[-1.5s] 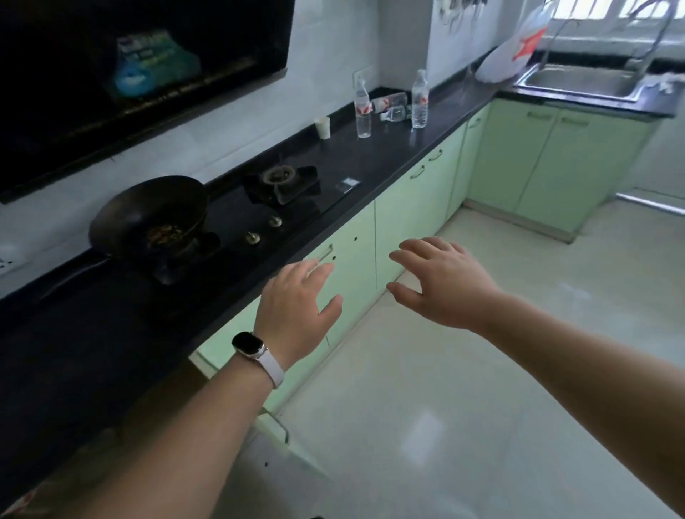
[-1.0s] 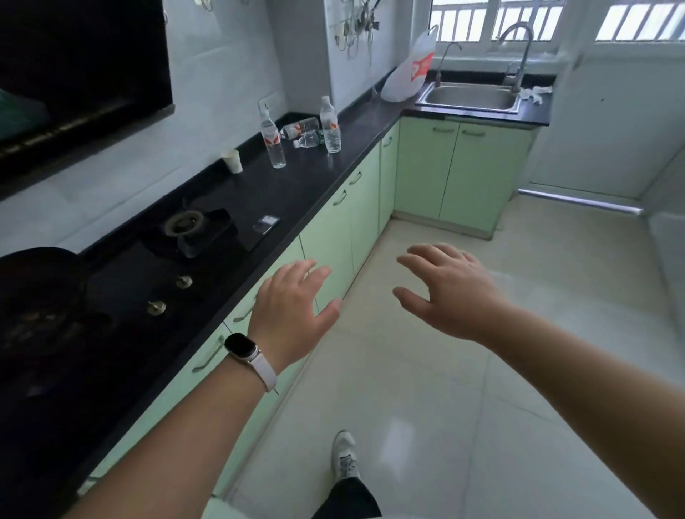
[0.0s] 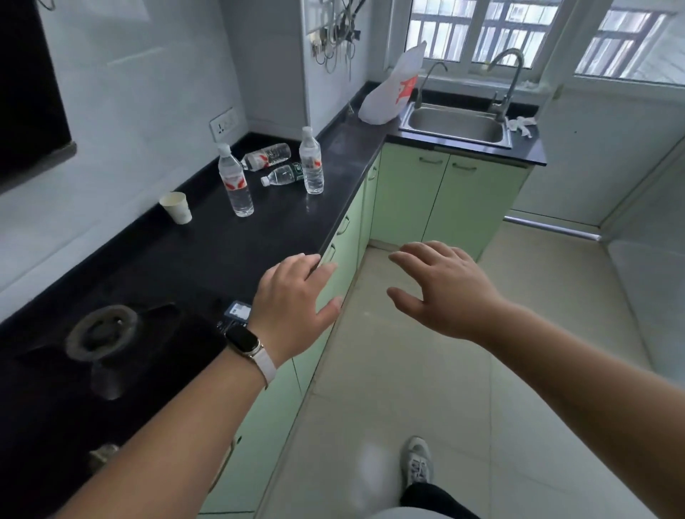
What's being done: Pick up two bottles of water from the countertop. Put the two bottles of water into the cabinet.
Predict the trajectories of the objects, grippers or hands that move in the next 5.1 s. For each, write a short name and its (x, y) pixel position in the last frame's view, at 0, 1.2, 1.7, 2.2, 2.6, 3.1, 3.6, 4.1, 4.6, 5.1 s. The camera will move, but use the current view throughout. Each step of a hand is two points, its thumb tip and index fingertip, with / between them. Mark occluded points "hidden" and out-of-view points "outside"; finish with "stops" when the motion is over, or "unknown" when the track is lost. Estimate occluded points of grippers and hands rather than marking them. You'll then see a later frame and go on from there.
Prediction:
clear water bottle with red and white label: (236, 184) (236, 184) (236, 184) (234, 184) (234, 185) (260, 177) (279, 193) (324, 260) (436, 413) outside
clear water bottle with red and white label: (311, 163) (311, 163) (311, 163) (312, 162) (311, 161) (305, 160) (294, 170) (309, 207) (366, 318) (403, 491)
left hand: (335, 298)/(325, 271) (312, 172)/(299, 163) (274, 178)/(262, 179) (249, 183)/(233, 180) (249, 176)/(228, 176) (276, 168)/(258, 167) (295, 183)/(273, 184) (337, 241)/(319, 253) (440, 376)/(443, 405) outside
right hand: (391, 291)/(395, 260) (353, 157)/(348, 147) (322, 155)/(321, 143) (312, 163)/(315, 149) (311, 164)/(306, 148) (310, 158)/(299, 148) (304, 164)/(286, 159) (329, 206)/(309, 192) (400, 317)/(370, 310) (445, 481)/(418, 497)

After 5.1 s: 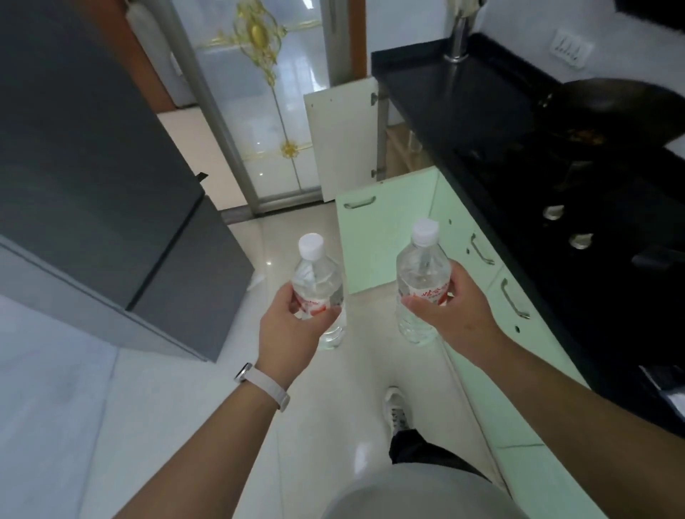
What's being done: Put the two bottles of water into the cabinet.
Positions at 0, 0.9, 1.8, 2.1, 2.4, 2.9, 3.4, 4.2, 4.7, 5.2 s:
clear water bottle with red and white label: (319, 292) (254, 172) (190, 122) (213, 101) (253, 65) (299, 56) (318, 49) (346, 81) (365, 139) (379, 136)
clear water bottle with red and white label: (424, 282) (326, 153) (234, 103) (256, 90) (287, 59) (328, 47) (330, 40) (351, 74) (375, 136) (386, 138)
left hand: (334, 311)/(316, 289) (269, 186)/(252, 173) (205, 135)/(194, 124) (226, 115)/(216, 101) (263, 76)/(257, 71) (304, 71)/(303, 61) (320, 61)/(323, 59) (347, 94)/(351, 88) (367, 148)/(370, 144) (381, 144)/(384, 138)
right hand: (403, 300)/(420, 270) (314, 170)/(325, 152) (231, 119)/(241, 103) (250, 103)/(261, 93) (281, 70)/(295, 66) (323, 64)/(338, 54) (331, 60)/(347, 55) (350, 92)/(366, 89) (375, 148)/(386, 146) (388, 147)/(402, 144)

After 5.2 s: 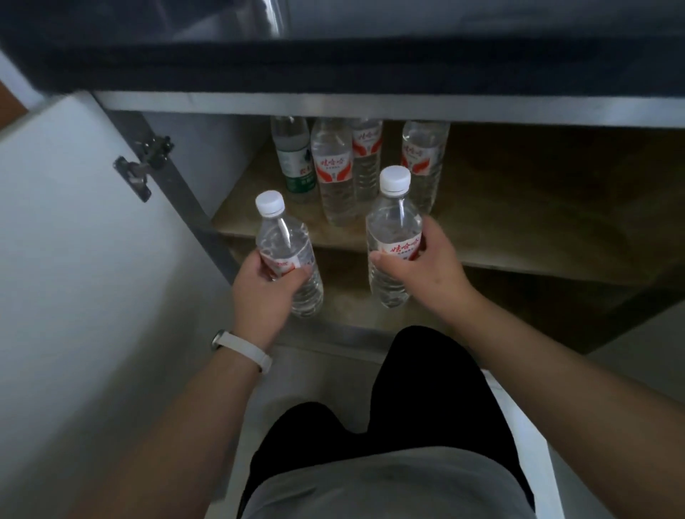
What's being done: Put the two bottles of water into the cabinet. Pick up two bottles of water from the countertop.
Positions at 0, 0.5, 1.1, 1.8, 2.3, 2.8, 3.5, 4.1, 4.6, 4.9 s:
clear water bottle with red and white label: (288, 255) (269, 183) (271, 174) (276, 181) (276, 181) (276, 181) (276, 181) (276, 181) hidden hidden
clear water bottle with red and white label: (394, 239) (383, 182) (371, 175) (370, 185) (370, 185) (370, 185) (370, 185) (370, 185) hidden hidden
left hand: (309, 268)/(290, 248) (291, 189)/(272, 176) (291, 176)/(269, 162) (296, 221)/(277, 193) (306, 254)/(298, 227) unknown
right hand: (371, 257)/(395, 219) (362, 191)/(389, 159) (349, 178)/(382, 147) (376, 205)/(390, 177) (374, 246)/(385, 226) unknown

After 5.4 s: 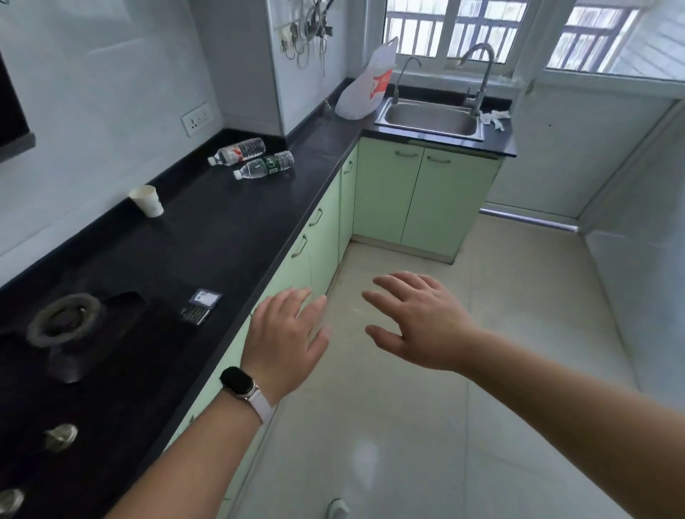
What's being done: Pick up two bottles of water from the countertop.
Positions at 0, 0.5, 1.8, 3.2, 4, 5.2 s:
left hand: (321, 325)/(315, 303) (315, 256)/(308, 245) (344, 142)/(335, 139) (285, 119)/(272, 120) (267, 143)/(259, 164) (265, 152)/(249, 149)
right hand: (371, 328)/(371, 299) (354, 252)/(353, 234) (373, 132)/(366, 124) (294, 96)/(279, 100) (254, 139)/(243, 132) (252, 141)/(248, 136)

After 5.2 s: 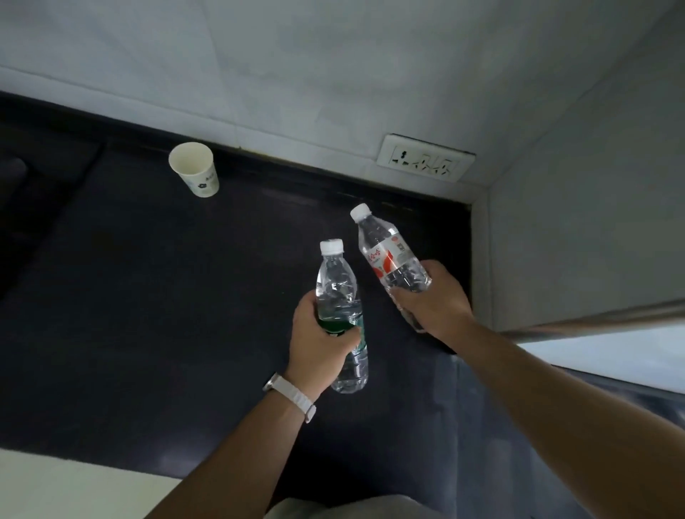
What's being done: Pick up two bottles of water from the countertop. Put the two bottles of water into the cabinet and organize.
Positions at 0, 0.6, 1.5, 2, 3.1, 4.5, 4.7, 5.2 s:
clear water bottle with green label: (341, 318) (305, 305) outside outside hidden hidden hidden hidden
clear water bottle with red and white label: (393, 265) (395, 241) (313, 354) outside hidden hidden hidden hidden
left hand: (357, 334)/(340, 301) (325, 331)/(291, 283) outside unknown
right hand: (393, 290)/(411, 274) (381, 292)/(412, 255) (312, 504)/(339, 399) outside unknown

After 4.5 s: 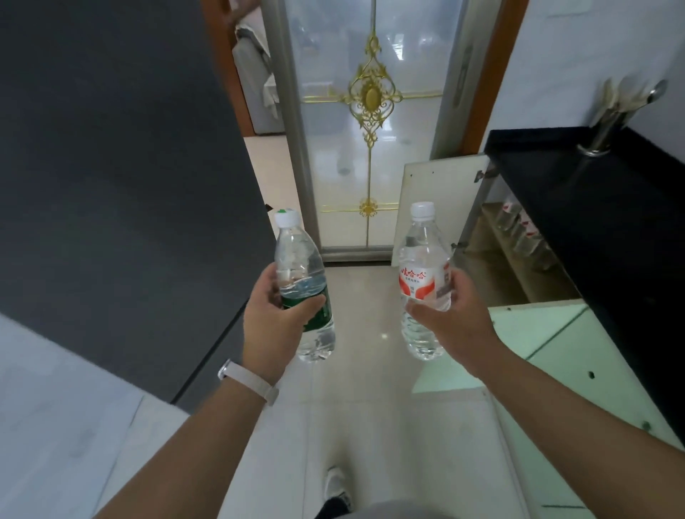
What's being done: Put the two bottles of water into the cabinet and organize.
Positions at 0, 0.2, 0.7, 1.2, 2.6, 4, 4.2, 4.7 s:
clear water bottle with green label: (304, 288) (287, 249) (310, 205) (384, 139) (472, 158) (524, 266) (542, 266) (559, 272)
clear water bottle with red and white label: (424, 282) (382, 250) (386, 204) (445, 158) (492, 180) (533, 291) (549, 291) (570, 298)
left hand: (321, 301)/(302, 268) (303, 262)/(287, 234) (320, 214)/(309, 191) (389, 150)/(388, 127) (465, 166)/(481, 154) (518, 272)/(532, 262) (537, 273)/(553, 262) (556, 279)/(570, 264)
right hand: (405, 305)/(426, 279) (364, 273)/(388, 244) (371, 218)/(390, 199) (430, 167)/(450, 153) (476, 178)/(496, 183) (519, 287)/(536, 295) (535, 287)/(554, 296) (556, 293)/(578, 301)

